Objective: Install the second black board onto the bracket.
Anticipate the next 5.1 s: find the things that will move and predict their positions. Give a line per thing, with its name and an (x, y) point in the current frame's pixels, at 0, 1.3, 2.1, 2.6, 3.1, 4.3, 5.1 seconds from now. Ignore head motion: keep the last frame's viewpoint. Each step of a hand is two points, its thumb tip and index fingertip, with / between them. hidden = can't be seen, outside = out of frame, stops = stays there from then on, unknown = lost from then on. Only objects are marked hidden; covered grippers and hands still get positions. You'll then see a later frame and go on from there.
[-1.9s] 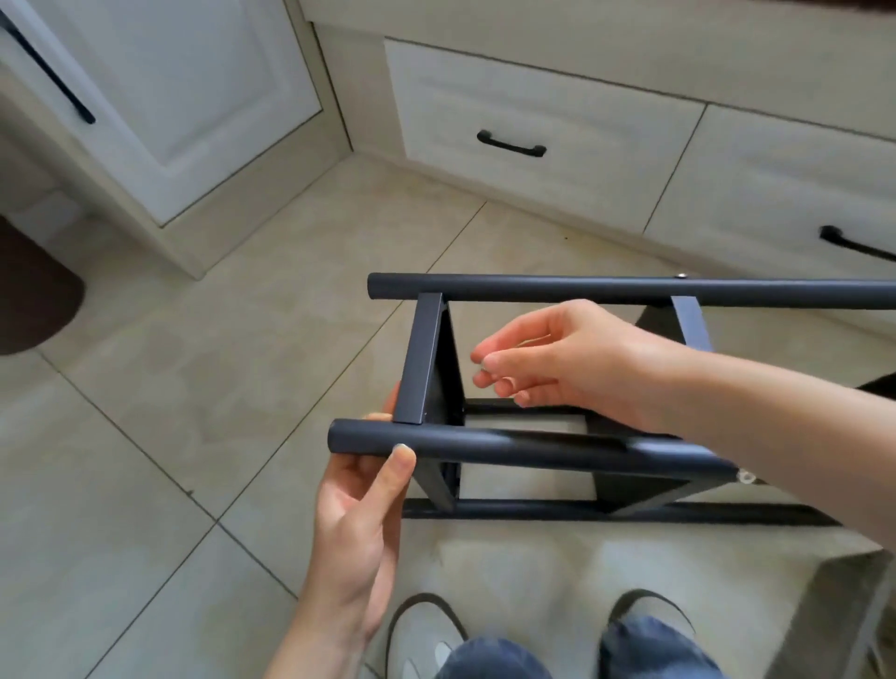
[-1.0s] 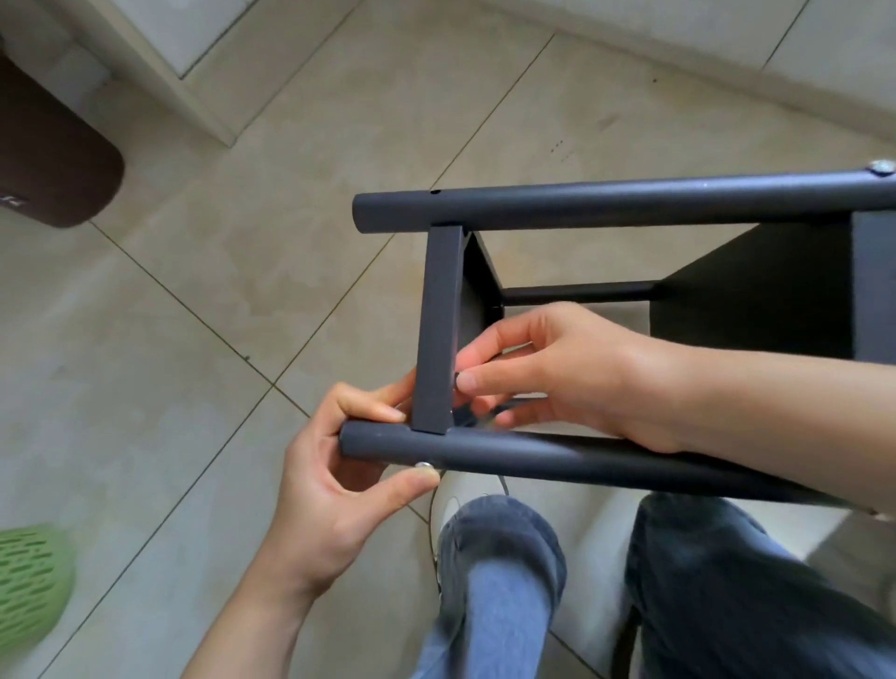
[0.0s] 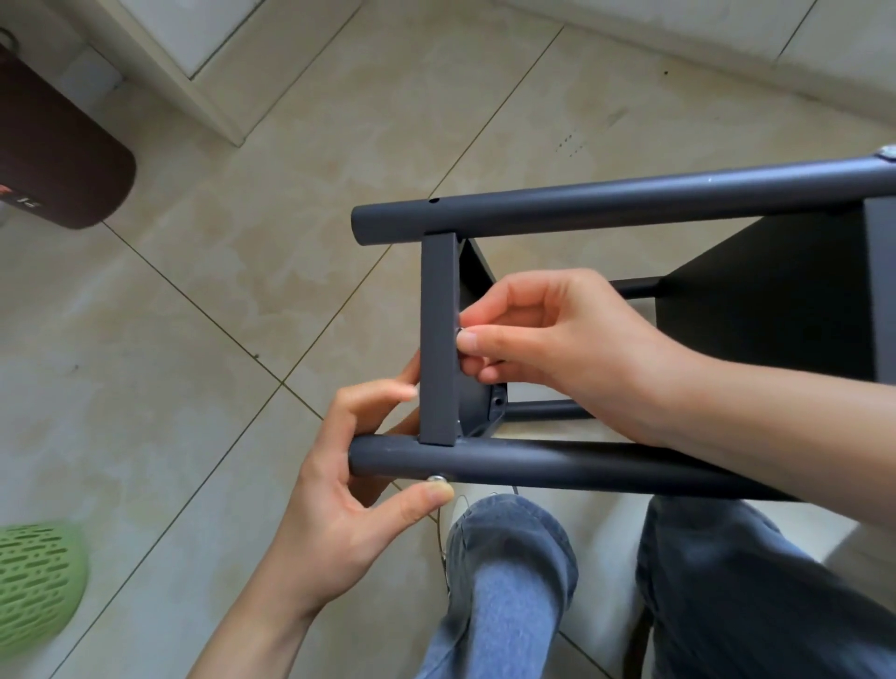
black three-tier shelf rack: (770, 315) (777, 333) (786, 327) (781, 326) (782, 318) (772, 308) (776, 309)
small metal nut: (459, 335) (459, 438) hidden hidden hidden hidden hidden
left hand: (457, 485)/(426, 398) (440, 506)/(446, 395) (440, 508)/(446, 400) (440, 502)/(447, 393) (439, 499)/(446, 388) (443, 489)/(446, 378) (442, 491)/(448, 378)
right hand: (463, 344)/(462, 341) (444, 434)/(452, 445) (436, 442)/(466, 447) (433, 440)/(460, 447) (433, 433)/(454, 439) (444, 429)/(453, 437) (443, 425)/(459, 433)

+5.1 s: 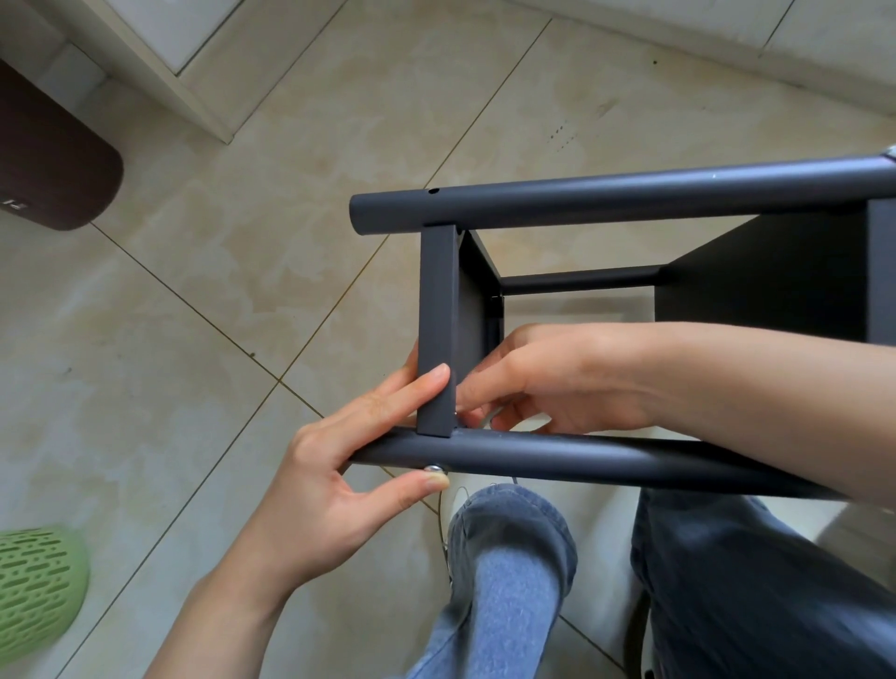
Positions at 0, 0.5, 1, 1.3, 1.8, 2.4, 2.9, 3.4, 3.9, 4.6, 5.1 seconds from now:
black three-tier shelf rack: (767, 291) (767, 293) (764, 292) (766, 289) (778, 292) (823, 360) (820, 344) outside hidden hidden hidden
left hand: (443, 480)/(447, 368) (443, 476)/(445, 369) (443, 476)/(445, 369) (442, 473)/(447, 364) (442, 465)/(443, 356) (443, 471)/(443, 368) (451, 449)/(417, 340) (290, 197)/(251, 20) unknown
right hand: (442, 416)/(458, 423) (442, 417)/(463, 416) (438, 414)/(460, 423) (441, 414)/(467, 415) (443, 403)/(464, 411) (577, 205)/(561, 153) (589, 172)/(585, 176) outside unknown

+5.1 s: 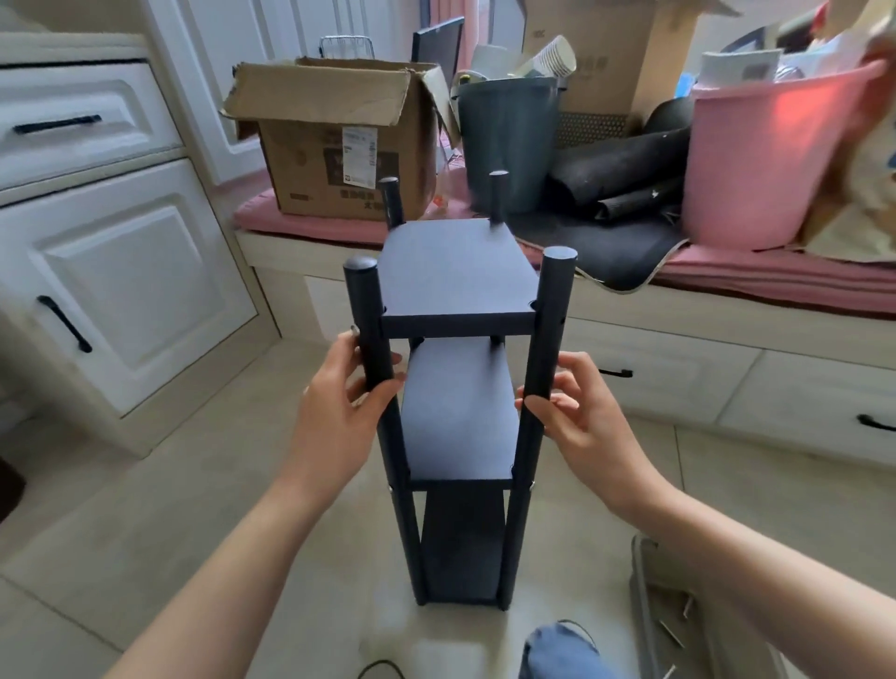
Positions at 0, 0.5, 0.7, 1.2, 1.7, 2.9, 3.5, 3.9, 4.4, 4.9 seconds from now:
black three-tier shelf rack: (459, 413) (489, 463) (513, 468) (516, 472) (483, 475) (440, 452) (504, 502) (494, 489) stops
left hand: (395, 377)/(391, 342) (474, 400)/(464, 414) (483, 339)/(512, 363) (488, 339)/(509, 348) (437, 337)/(465, 356) (376, 274)/(377, 253) (508, 376)/(534, 330) (477, 354)/(516, 310) (483, 350)/(512, 314) (487, 354)/(515, 321)
right hand: (527, 401)/(533, 370) (534, 455)/(548, 420) (541, 441)/(545, 417) (541, 435)/(527, 406) (493, 447)/(486, 434) (572, 340)/(575, 315) (575, 418)/(577, 404) (555, 436)/(560, 440) (536, 432)/(541, 430) (532, 430)/(533, 422)

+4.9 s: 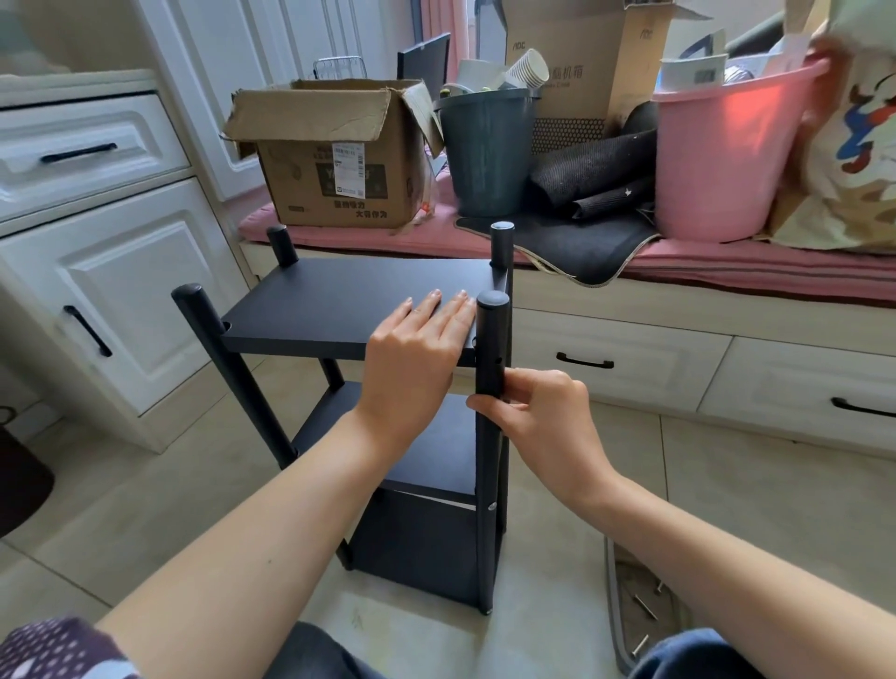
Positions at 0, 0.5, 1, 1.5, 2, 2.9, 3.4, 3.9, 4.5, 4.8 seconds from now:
black three-tier shelf rack: (434, 451) (413, 453) (410, 446) (413, 433) (429, 445) (429, 467) (418, 459) (430, 467) (441, 478) (445, 463)
left hand: (436, 336)/(456, 307) (431, 333)/(441, 316) (425, 348)/(434, 324) (388, 368)/(416, 308) (328, 305)/(392, 278) (392, 368)/(424, 323) (410, 339)/(438, 319) (404, 385)/(425, 319) (435, 343)/(444, 358) (434, 325)/(450, 340)
right hand: (470, 398)/(471, 391) (441, 413)/(448, 398) (502, 334)/(513, 291) (506, 341)/(511, 315) (487, 369)/(505, 343) (456, 403)/(462, 390) (450, 401)/(453, 379) (450, 404)/(452, 382) (473, 419)/(453, 400) (470, 401)/(455, 380)

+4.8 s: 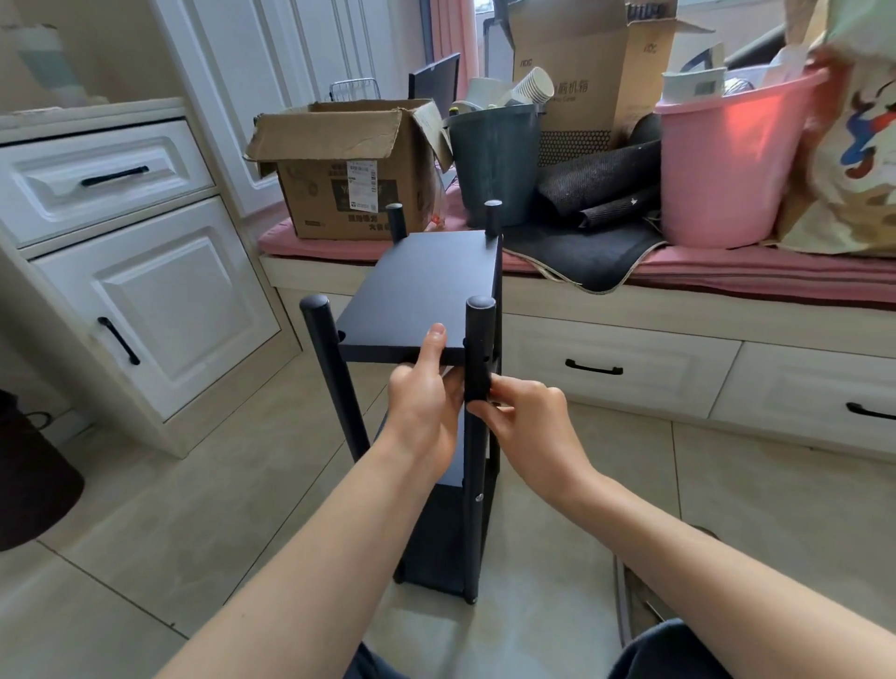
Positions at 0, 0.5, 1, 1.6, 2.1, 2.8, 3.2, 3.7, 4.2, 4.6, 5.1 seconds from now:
black three-tier shelf rack: (451, 459) (481, 440) (498, 429) (511, 426) (501, 438) (443, 426) (434, 423) (425, 426) (417, 428) stops
silver screw: (654, 612) (654, 612) (654, 612) (654, 612) (654, 590) (537, 363) (515, 369) (511, 366) (505, 364) stops
left hand: (440, 329)/(456, 344) (473, 319)/(475, 325) (478, 316)/(479, 322) (485, 319)/(496, 333) (481, 319)/(483, 331) (482, 323)/(485, 323) (480, 333)/(488, 339) (474, 334)/(480, 336) (477, 338)/(477, 336) (461, 345)/(461, 344) (464, 342)/(454, 337)
right hand: (474, 401)/(461, 381) (597, 448)/(599, 434) (657, 592)/(657, 591) (659, 582)/(653, 599) (649, 595)/(651, 589) (549, 359)/(554, 363) (533, 380)/(535, 381) (536, 376)/(534, 373) (522, 371)/(522, 366) (515, 366)/(512, 361) (512, 370)/(514, 364)

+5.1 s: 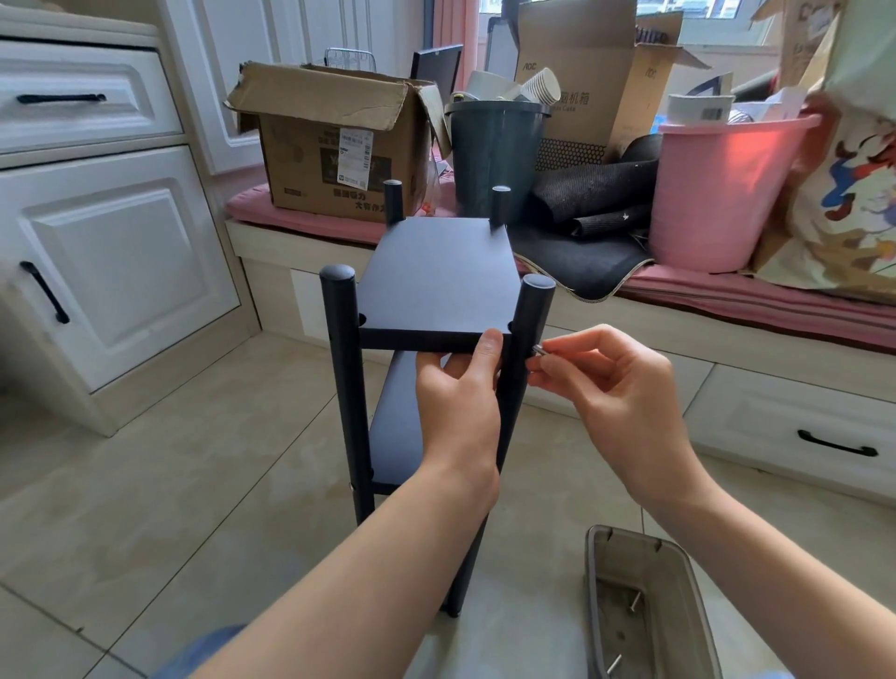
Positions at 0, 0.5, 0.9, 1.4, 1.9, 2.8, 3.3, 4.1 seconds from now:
black three-tier shelf rack: (423, 417) (423, 418) (423, 418) (423, 417) (424, 417) (429, 418) (456, 421) (514, 422)
silver screw: (538, 350) (535, 348) (533, 348) (533, 348) (534, 347) (529, 349) (519, 359) (507, 362)
left hand: (489, 327)/(473, 321) (489, 326)/(472, 329) (487, 329)/(468, 331) (489, 326)/(468, 319) (486, 320)/(464, 315) (482, 328)/(472, 323) (471, 328)/(489, 340) (531, 378)/(540, 309)
right hand: (541, 363)/(545, 356) (536, 353)/(543, 352) (531, 348)/(537, 351) (527, 346)/(542, 353) (535, 353)/(540, 351) (530, 340)/(528, 302) (522, 352)/(514, 314) (516, 355)/(525, 311)

